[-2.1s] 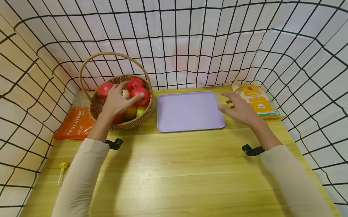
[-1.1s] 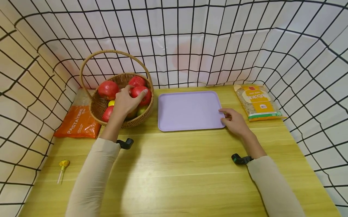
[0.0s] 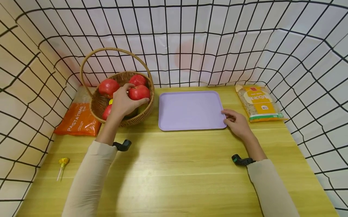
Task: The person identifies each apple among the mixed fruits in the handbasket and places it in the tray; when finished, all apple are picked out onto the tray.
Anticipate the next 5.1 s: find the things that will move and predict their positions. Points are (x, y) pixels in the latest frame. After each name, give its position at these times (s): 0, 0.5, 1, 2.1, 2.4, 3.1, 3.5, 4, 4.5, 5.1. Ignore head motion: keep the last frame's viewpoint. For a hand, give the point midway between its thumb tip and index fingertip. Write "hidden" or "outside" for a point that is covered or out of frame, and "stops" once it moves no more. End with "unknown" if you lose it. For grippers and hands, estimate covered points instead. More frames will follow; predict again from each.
red apple: (139, 94) (136, 93) (151, 94) (178, 95) (177, 94) (179, 96) stops
left hand: (143, 92) (141, 91) (155, 93) (182, 94) (181, 93) (182, 95) (180, 98) (164, 95) (140, 84) (137, 79)

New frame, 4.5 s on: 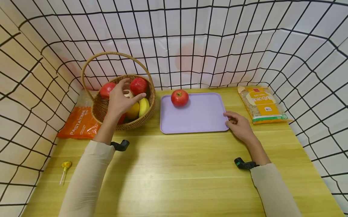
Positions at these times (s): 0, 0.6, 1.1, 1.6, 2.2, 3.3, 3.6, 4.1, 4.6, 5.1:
red apple: (139, 86) (139, 86) (138, 86) (139, 86) (140, 88) (135, 93) (142, 92) (169, 92) (191, 93) (201, 96)
left hand: (140, 87) (137, 82) (138, 81) (141, 81) (141, 82) (140, 92) (148, 91) (174, 91) (194, 92) (204, 95)

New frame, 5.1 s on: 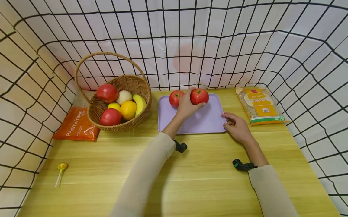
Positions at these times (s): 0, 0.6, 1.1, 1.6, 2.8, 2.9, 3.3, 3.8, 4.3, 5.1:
left hand: (202, 96) (203, 98) (200, 97) (172, 99) (113, 91) (113, 91) (111, 88) (112, 88) (112, 89) (117, 89)

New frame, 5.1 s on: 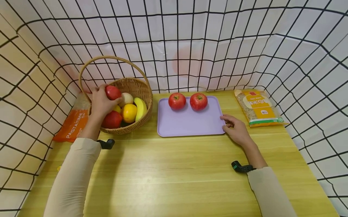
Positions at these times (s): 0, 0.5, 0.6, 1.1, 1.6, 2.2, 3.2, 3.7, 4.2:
red apple: (113, 93) (114, 94) (114, 94) (118, 96) (128, 97) (154, 101) (177, 116) stops
left hand: (116, 91) (117, 92) (117, 92) (124, 92) (133, 94) (159, 98) (181, 113) (181, 114) (174, 117)

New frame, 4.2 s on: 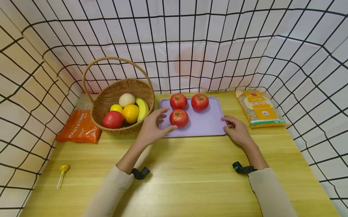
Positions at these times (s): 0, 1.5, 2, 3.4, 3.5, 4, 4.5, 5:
red apple: (113, 120) (113, 120) (114, 119) (120, 116) (121, 116) (124, 111) (133, 106) (155, 105)
left hand: (175, 118) (120, 114) (121, 116) (126, 115) (126, 115) (130, 109) (139, 104) (161, 102)

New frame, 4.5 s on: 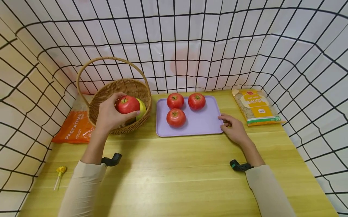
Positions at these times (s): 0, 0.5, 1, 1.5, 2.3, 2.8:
red apple: (128, 105) (150, 104) (175, 105) (193, 111) (202, 116) (201, 116)
left hand: (135, 104) (158, 101) (182, 104) (197, 109) (206, 114) (205, 115)

